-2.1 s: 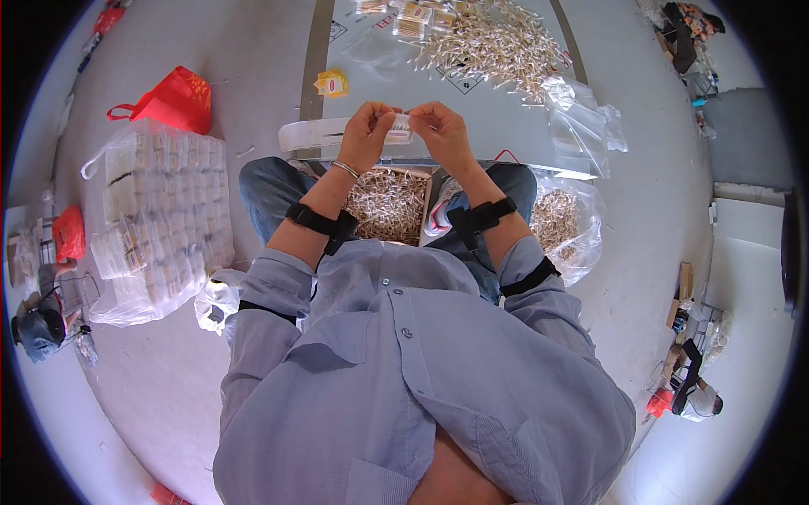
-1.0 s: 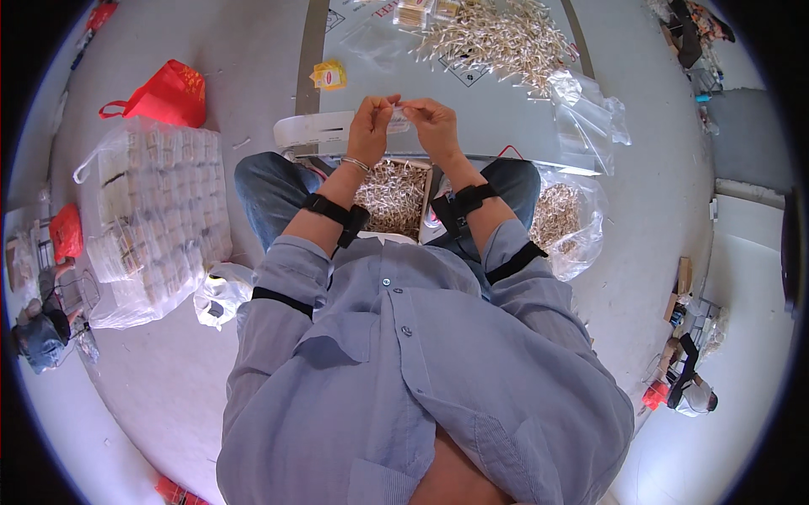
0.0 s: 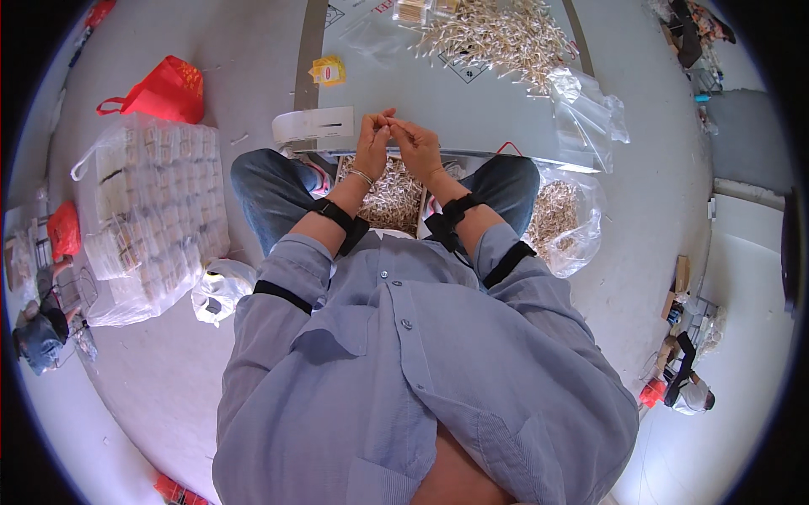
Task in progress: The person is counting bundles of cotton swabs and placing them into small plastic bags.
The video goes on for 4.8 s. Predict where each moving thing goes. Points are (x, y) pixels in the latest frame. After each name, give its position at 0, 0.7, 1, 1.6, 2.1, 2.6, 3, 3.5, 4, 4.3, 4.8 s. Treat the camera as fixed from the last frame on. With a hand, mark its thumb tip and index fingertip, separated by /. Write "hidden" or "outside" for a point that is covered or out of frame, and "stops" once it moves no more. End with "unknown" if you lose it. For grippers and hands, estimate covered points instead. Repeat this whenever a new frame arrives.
small clear bag of cotton swabs: (392, 129) (428, 101) (435, 107) (433, 94) (418, 110) (420, 114) (417, 106) (424, 110) (426, 101) (424, 90) (412, 94)
left hand: (386, 127)/(387, 122) (452, 119)/(428, 71) (456, 115)/(441, 69) (431, 116)/(415, 79) (419, 118)/(412, 77) (430, 132)/(438, 100) (423, 123)/(424, 87) (394, 91)/(416, 87) (405, 116)/(424, 83) (392, 94)/(392, 71) (396, 98)/(391, 73)
right hand: (394, 129)/(389, 121) (443, 98)/(421, 82) (441, 101)/(417, 89) (473, 81)/(464, 69) (437, 118)/(435, 100) (440, 121)/(447, 94) (439, 117)/(442, 95) (461, 87)/(452, 89) (454, 91)/(440, 83) (461, 89)/(454, 74) (448, 92)/(439, 82)

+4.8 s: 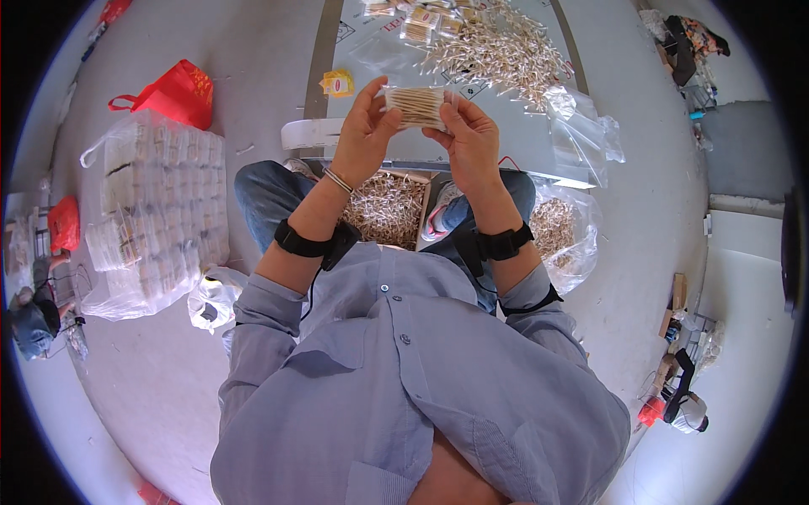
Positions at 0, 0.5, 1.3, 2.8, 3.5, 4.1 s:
small clear bag of cotton swabs: (415, 106) (403, 111) (399, 112) (404, 106) (409, 106) (410, 118)
left hand: (399, 109)/(395, 86) (363, 99)/(382, 86) (405, 115)/(382, 84) (420, 134)/(406, 117) (409, 132)/(406, 128) (409, 126)/(387, 95)
right hand: (448, 105)/(440, 96) (437, 103)/(423, 99) (438, 98)/(427, 96) (426, 117)/(422, 119) (419, 122)/(416, 129) (445, 116)/(449, 118)

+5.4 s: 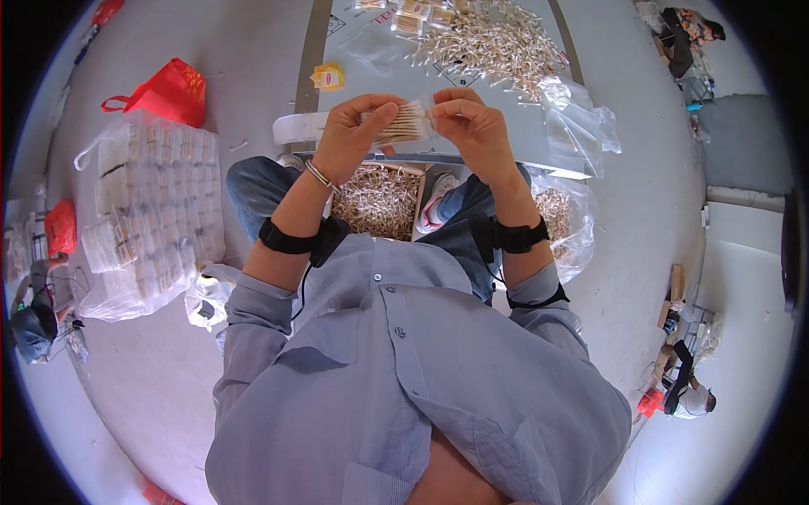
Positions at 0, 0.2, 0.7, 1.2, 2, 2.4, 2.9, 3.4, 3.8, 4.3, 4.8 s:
small clear bag of cotton swabs: (402, 122) (403, 123) (401, 120) (398, 119) (382, 115) (387, 92) (356, 108) (351, 125) (373, 134) (371, 135) (381, 139)
pair of cotton swabs: hidden hidden hidden (435, 110) (469, 107) (437, 101) (409, 96) (427, 122) (404, 134) hidden hidden
left hand: (393, 107)/(404, 104) (397, 112)/(406, 107) (399, 114)/(404, 104) (386, 107)/(396, 103) (365, 108)/(375, 98) (366, 83)/(379, 77) (339, 98)/(352, 94) (335, 117)/(350, 116) (357, 122)/(382, 121) (354, 121)/(372, 123) (368, 128)/(383, 125)
right hand: (437, 120)/(433, 114) (432, 123)/(428, 115) (428, 118)/(426, 117) (451, 104)/(445, 104) (494, 102)/(486, 102) (422, 77)/(418, 78) (429, 89)/(424, 93) (442, 119)/(437, 122) (419, 129)/(420, 137) (404, 150)/(403, 162) (391, 131)/(386, 138)

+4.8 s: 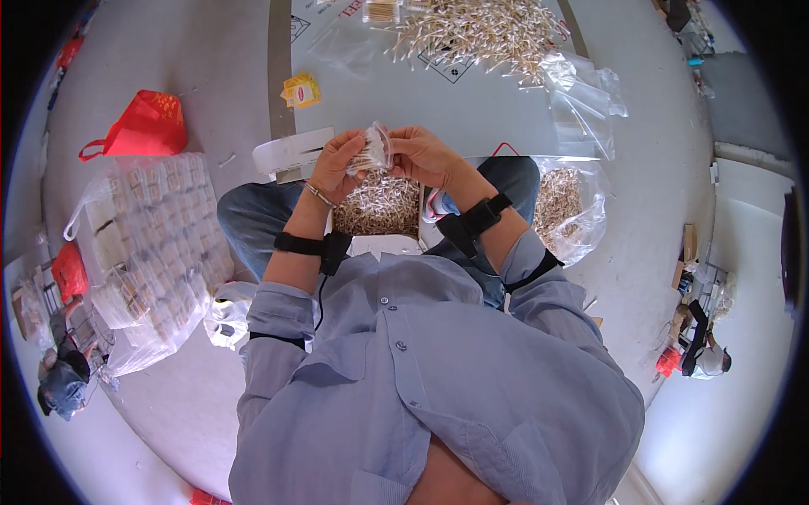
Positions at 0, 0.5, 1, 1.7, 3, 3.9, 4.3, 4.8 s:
small clear bag of cotton swabs: (372, 149) (358, 139) (370, 146) (376, 142) (355, 144) (354, 137) stops
small bunch of cotton swabs: hidden hidden hidden hidden (447, 104) (415, 112) (415, 110) (422, 110)
left hand: (355, 138)/(371, 131) (341, 130)/(352, 123) (352, 132)/(364, 126) (368, 128)/(378, 123) (343, 135)/(346, 133) (336, 131)/(344, 129) (338, 130)/(348, 128) (338, 127)/(350, 126)
right hand: (380, 140)/(376, 148) (407, 128)/(403, 133) (419, 142)/(419, 137) (421, 146)/(423, 120) (457, 111)/(458, 112) (413, 141)/(421, 132) (431, 115)/(436, 113) (445, 109)/(442, 106)

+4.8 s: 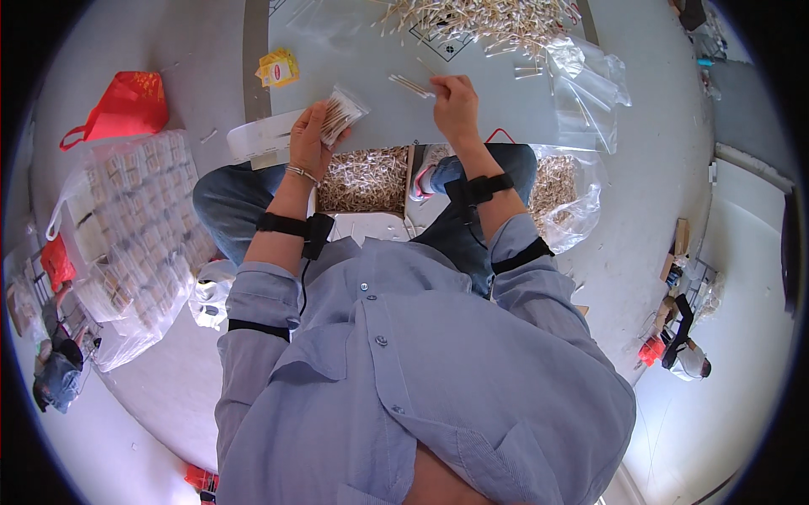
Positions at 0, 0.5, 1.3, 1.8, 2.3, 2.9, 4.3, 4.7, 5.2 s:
small clear bag of cotton swabs: (341, 112) (342, 114) (348, 116) (349, 119) (365, 123) (364, 113) (373, 119) stops
small bunch of cotton swabs: (412, 86) (404, 85) (402, 84) (383, 109) (386, 119) hidden hidden hidden hidden
left hand: (318, 105)/(332, 103) (318, 106)/(332, 104) (327, 103)/(340, 103) (329, 104)/(342, 101) (354, 107)/(364, 101) (341, 96)/(353, 94) (354, 97)/(361, 98) (345, 93)/(360, 101) (357, 97)/(362, 100)
right hand: (437, 86)/(434, 83) (412, 93)/(417, 90) (420, 85)/(418, 83) (407, 112)/(403, 105) (402, 122)/(402, 105) (397, 136)/(400, 96) (391, 104)/(394, 98) (394, 112)/(400, 103) (395, 114)/(403, 108)

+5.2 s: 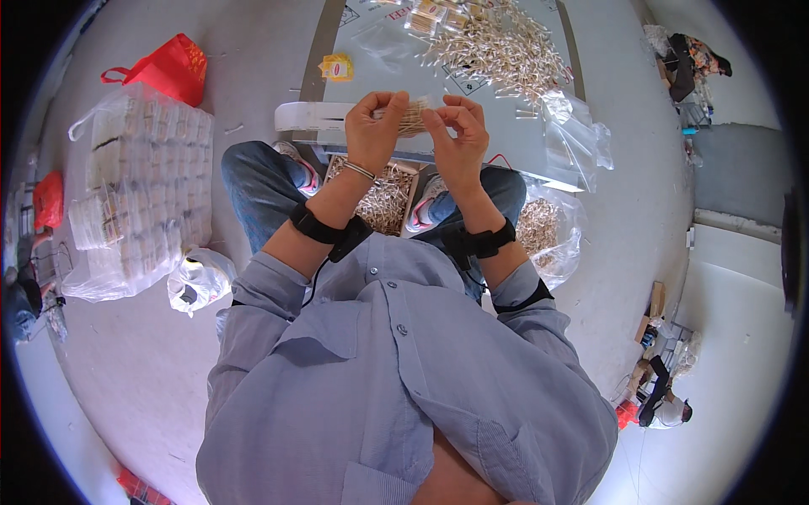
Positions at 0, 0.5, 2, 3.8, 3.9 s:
small clear bag of cotton swabs: (412, 116) (418, 118) (425, 119) (419, 99) (418, 99)
left hand: (403, 97)/(403, 104) (423, 110)/(416, 103) (418, 104)/(415, 99) (427, 117)/(423, 95) (423, 117)/(420, 93)
right hand: (428, 117)/(435, 114) (443, 103)/(440, 100) (431, 105)/(426, 102) (443, 101)/(438, 86) (441, 102)/(436, 86)

